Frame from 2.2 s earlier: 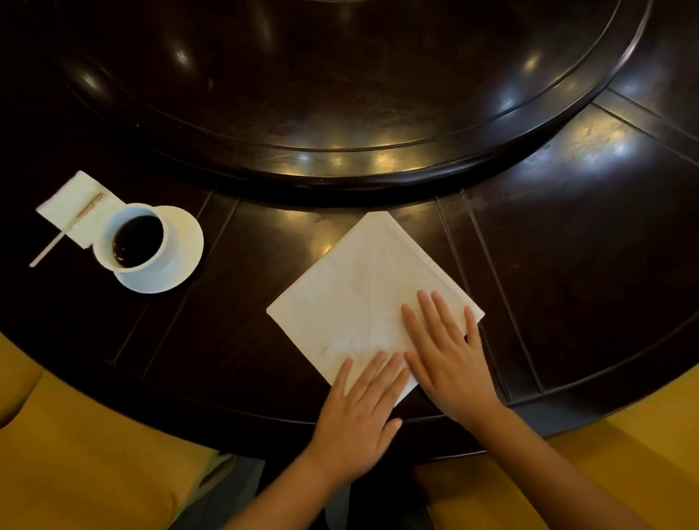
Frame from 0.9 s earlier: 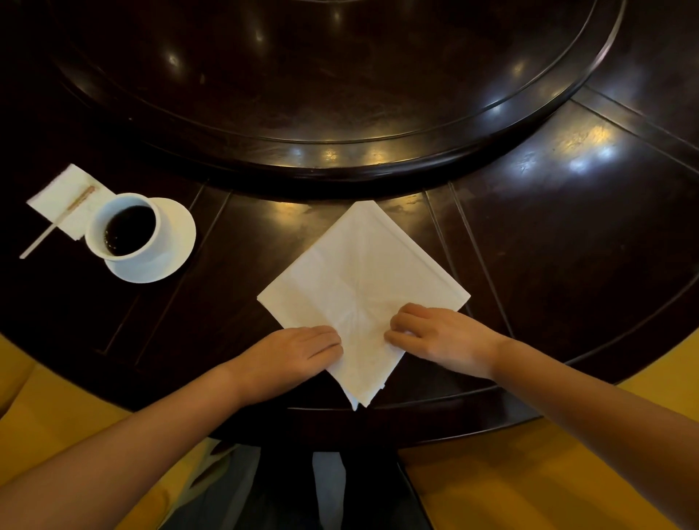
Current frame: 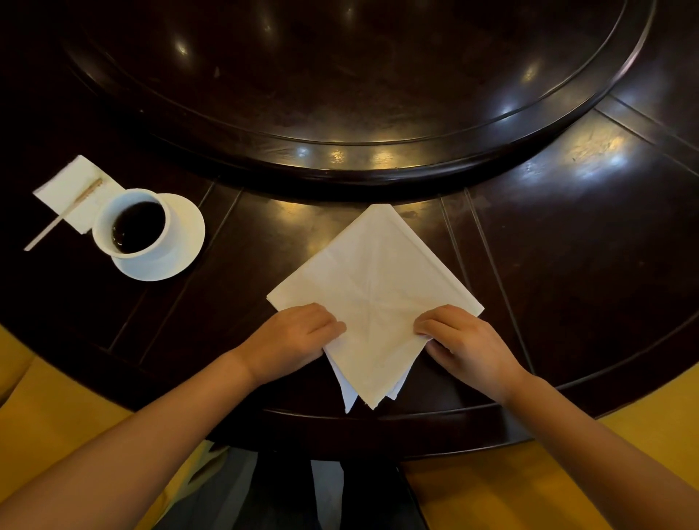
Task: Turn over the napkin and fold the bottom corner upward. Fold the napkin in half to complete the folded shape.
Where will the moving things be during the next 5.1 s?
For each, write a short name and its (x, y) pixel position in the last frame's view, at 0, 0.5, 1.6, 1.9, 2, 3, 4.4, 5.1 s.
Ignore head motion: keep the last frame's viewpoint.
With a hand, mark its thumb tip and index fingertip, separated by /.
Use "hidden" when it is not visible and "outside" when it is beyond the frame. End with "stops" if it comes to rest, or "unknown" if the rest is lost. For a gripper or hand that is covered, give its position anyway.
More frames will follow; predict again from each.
white cloth napkin: (375, 297) (376, 302) (385, 285) (384, 287) (384, 285) (387, 285) (363, 288) (382, 282)
left hand: (327, 335)/(344, 322) (333, 330)/(336, 324) (343, 271)/(338, 264) (337, 274)/(334, 264) (333, 274)/(327, 252) (373, 270)/(358, 228) (345, 291)/(348, 247) (320, 231)/(345, 265)
right hand: (427, 342)/(418, 332) (429, 339)/(420, 330) (433, 270)/(437, 271) (429, 264)/(435, 269) (431, 262)/(438, 264) (408, 266)/(415, 224) (421, 263)/(432, 235) (418, 204)/(415, 194)

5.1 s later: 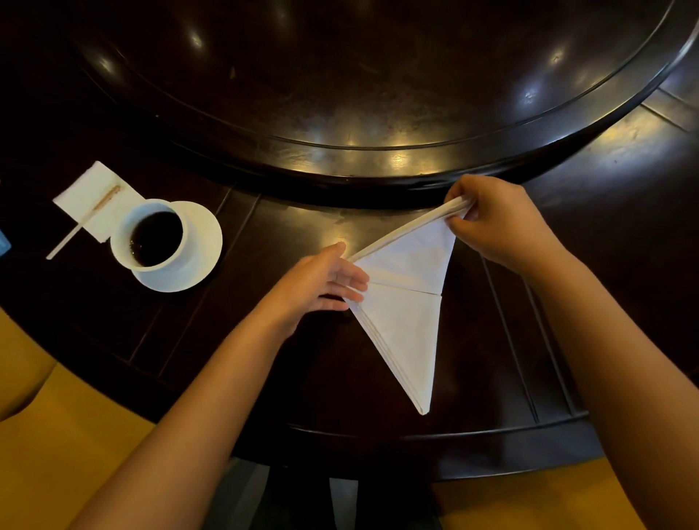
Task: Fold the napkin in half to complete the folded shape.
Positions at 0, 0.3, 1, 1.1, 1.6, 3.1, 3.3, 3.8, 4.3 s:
white cloth napkin: (406, 297) (406, 296) (408, 323) (408, 326) (405, 329) (398, 324) (399, 325) (397, 324) (385, 329)
left hand: (342, 245)/(367, 279) (329, 256)/(359, 286) (347, 276)/(350, 288) (347, 278)/(346, 288) (343, 279)/(341, 291) (389, 329)/(367, 281) (389, 329)/(368, 279) (431, 389)/(408, 332) (339, 388)/(352, 343)
right hand: (446, 215)/(443, 205) (444, 218)/(443, 211) (442, 377)/(435, 373) (435, 384)/(430, 376) (425, 403)/(418, 383) (390, 371)/(402, 312) (395, 377)/(401, 318) (426, 338)/(414, 308) (408, 349)/(412, 339)

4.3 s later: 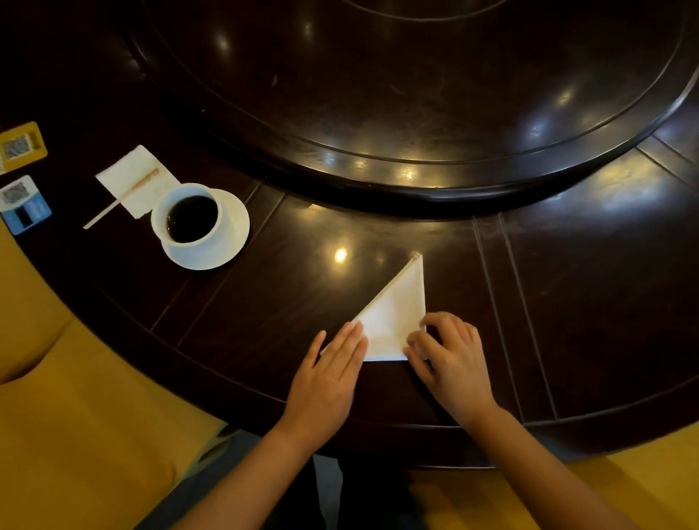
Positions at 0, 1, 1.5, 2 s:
white cloth napkin: (391, 323) (281, 266) (271, 259) (271, 262)
left hand: (344, 373)/(358, 334) (310, 323)/(293, 284) (301, 315)/(285, 277) (301, 317)/(287, 283)
right hand: (411, 344)/(414, 336) (307, 279)/(285, 250) (293, 272)/(279, 244) (294, 276)/(276, 245)

